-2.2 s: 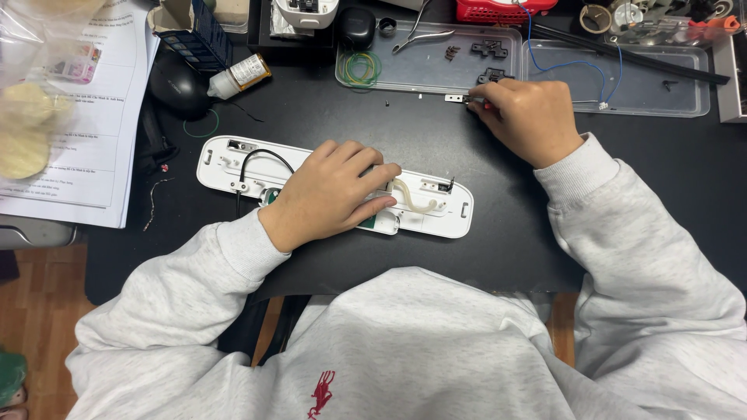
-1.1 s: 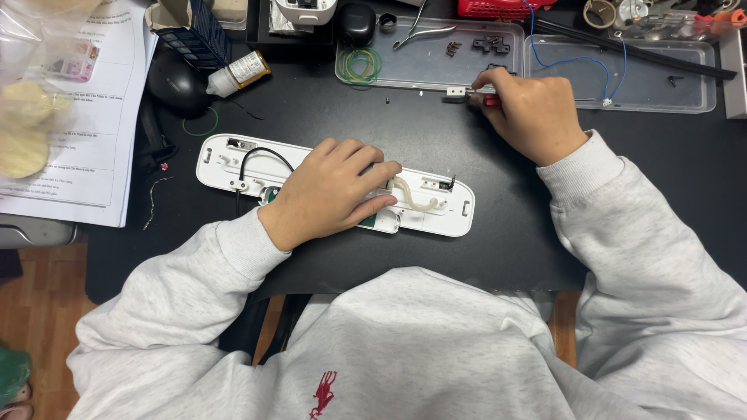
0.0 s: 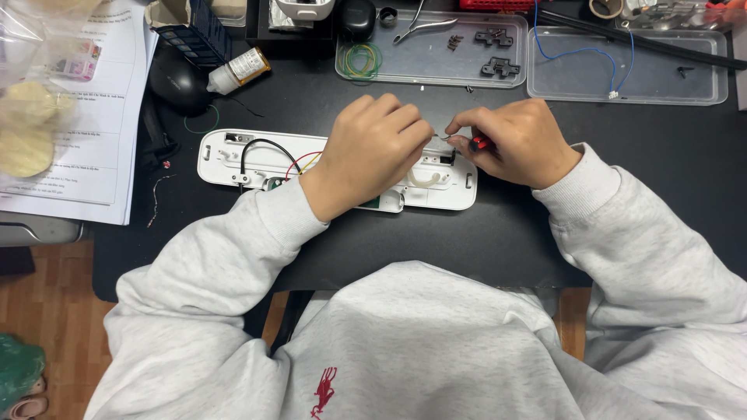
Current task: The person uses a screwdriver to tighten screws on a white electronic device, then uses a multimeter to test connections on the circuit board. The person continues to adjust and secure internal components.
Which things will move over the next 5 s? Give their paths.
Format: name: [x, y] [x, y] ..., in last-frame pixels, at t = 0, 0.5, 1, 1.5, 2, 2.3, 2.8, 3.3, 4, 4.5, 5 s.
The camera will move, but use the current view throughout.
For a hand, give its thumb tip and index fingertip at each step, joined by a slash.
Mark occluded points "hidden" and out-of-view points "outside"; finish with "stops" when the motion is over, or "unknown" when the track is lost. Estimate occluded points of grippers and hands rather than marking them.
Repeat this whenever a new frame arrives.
red and black screwdriver: [483, 142] [487, 153] [488, 148] [488, 150] [490, 150] [485, 154] [490, 155] [486, 154] [476, 152] [469, 153] [481, 164]
small metal plate with holes: [440, 136] [432, 129] [444, 145] [443, 154] [445, 159] [443, 160] [440, 160] stops
left hand: [422, 135]/[423, 135] [416, 132]/[418, 132] [429, 151]/[429, 152] [426, 157]/[426, 158] [425, 161]/[423, 165] [427, 165]/[424, 166] [421, 167]/[416, 167] stops
right hand: [455, 127]/[454, 126] [459, 156]/[460, 149] [460, 149]/[460, 146] [461, 155]/[460, 150] [458, 159]/[457, 143] [458, 161]/[454, 151] [457, 159]/[457, 155] [457, 153]/[454, 148] [450, 153]/[448, 150] [448, 152]/[448, 146] [451, 155]/[447, 155]

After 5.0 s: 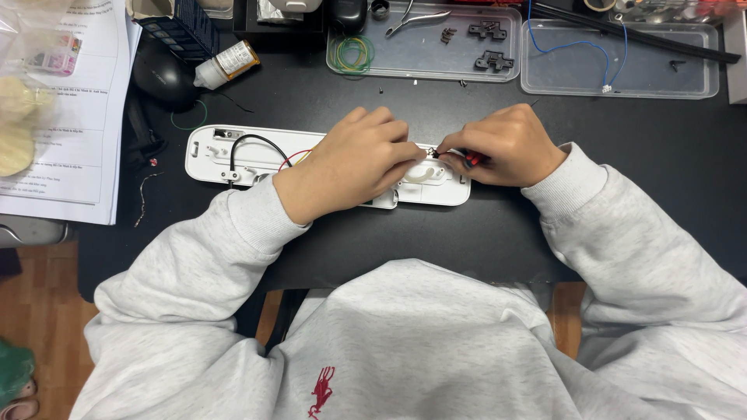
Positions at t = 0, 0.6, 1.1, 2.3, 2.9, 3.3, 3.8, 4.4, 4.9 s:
red and black screwdriver: [476, 157] [472, 164] [468, 168] [499, 111] [490, 101] [488, 102] [492, 107] [453, 140] [452, 144]
small screw: [463, 83] [463, 83] [463, 83] [463, 83] [462, 82] [464, 83] [464, 86] [430, 154] [426, 155]
left hand: [412, 161]/[414, 160] [412, 161]/[414, 161] [412, 163]/[413, 165] [413, 175]/[416, 156] [419, 213]/[419, 158] [420, 209]/[419, 158] [418, 205]/[420, 158] [415, 200]/[421, 158] [416, 195]/[415, 160]
right hand: [446, 149]/[442, 149] [440, 156]/[437, 155] [439, 157]/[433, 154] [485, 87]/[469, 91] [471, 79]/[469, 79] [475, 80]/[479, 85] [482, 98]/[476, 90] [439, 156]/[438, 160] [440, 156]/[441, 144]

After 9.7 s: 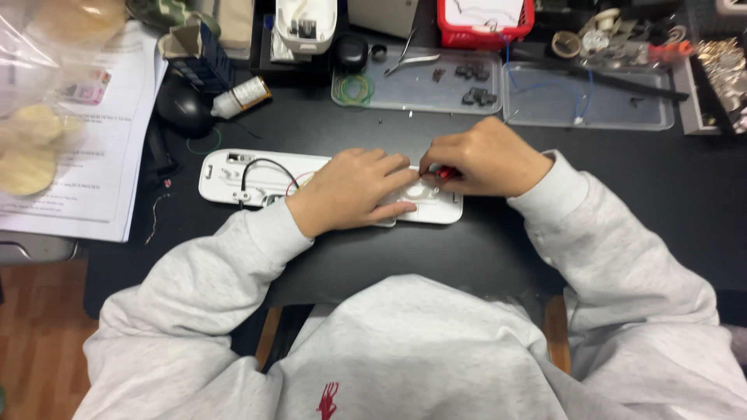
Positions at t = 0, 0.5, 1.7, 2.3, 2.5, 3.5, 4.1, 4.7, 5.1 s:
red and black screwdriver: [448, 173] [447, 182] [477, 139] [468, 148] [464, 156] [460, 170] [451, 169] [451, 161] [447, 160]
right hand: [432, 178]/[433, 169] [444, 183]/[440, 176] [484, 154]/[482, 119] [466, 162]/[464, 129] [458, 172]/[455, 139] [438, 196]/[468, 172] [439, 173]/[448, 152] [446, 166]/[450, 144] [432, 168]/[452, 137]

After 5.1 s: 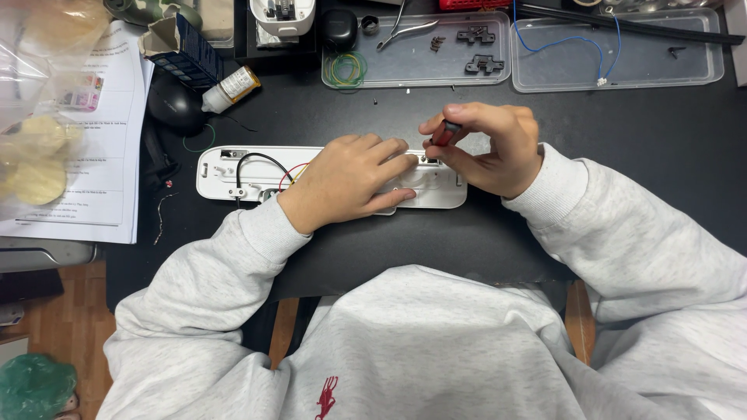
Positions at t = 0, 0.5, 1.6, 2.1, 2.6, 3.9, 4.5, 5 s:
white electronic device: [331, 177] [331, 177] [331, 177] [331, 177] [331, 177] [352, 180] [407, 163] [402, 160]
red and black screwdriver: [442, 135] [453, 146] [456, 139] [452, 130] [442, 146] [625, 66] [617, 75] [638, 64]
small screw: [425, 159] [425, 158] [424, 160] [425, 161] [422, 161] [498, 128] stops
left hand: [415, 194]/[410, 165] [413, 194]/[409, 164] [413, 194]/[412, 165] [412, 196]/[409, 167] [412, 196]/[411, 165] [325, 224]/[319, 149] [384, 210]/[376, 132] [373, 207]/[362, 124]
right hand: [428, 146]/[445, 109] [432, 162]/[446, 126] [429, 159]/[452, 118] [443, 137]/[455, 103] [420, 155]/[434, 127] [582, 78]/[612, 57] [578, 95]/[607, 78] [600, 70]/[629, 68]

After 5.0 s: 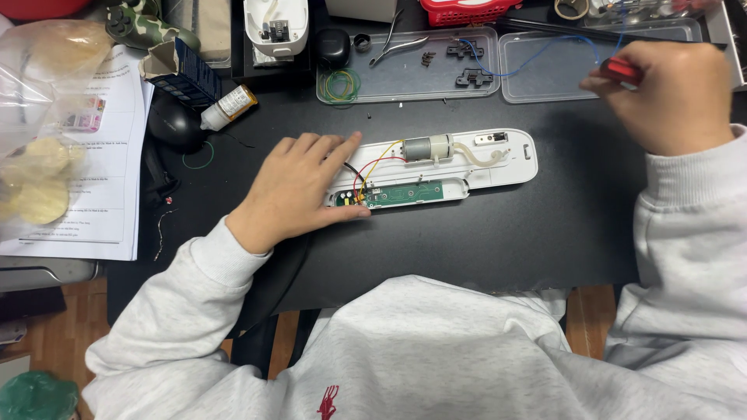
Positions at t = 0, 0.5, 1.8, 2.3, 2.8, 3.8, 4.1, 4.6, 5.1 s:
red and black screwdriver: [623, 71] hidden [402, 187] [406, 199] [402, 200] [403, 174] [400, 169] [396, 184] [439, 97]
blue wire with white connector: [560, 41] hidden [320, 170] [319, 239] [363, 251] [355, 180] [380, 133] [378, 138] [382, 131]
left hand: [370, 215]/[358, 135] [344, 177]/[330, 117] [360, 192]/[367, 189] [358, 190]/[360, 190] [354, 183]/[355, 178] [351, 178]/[347, 159] [336, 208]/[311, 216] [364, 189]/[366, 193] [372, 189]/[373, 199]
right hand: [588, 78]/[615, 75] [653, 49]/[678, 47] [366, 176]/[369, 181] [366, 184]/[359, 193] [366, 182]/[355, 193] [382, 168]/[383, 166] [391, 172]/[382, 161] [386, 189]/[373, 174] [400, 101]/[409, 103]

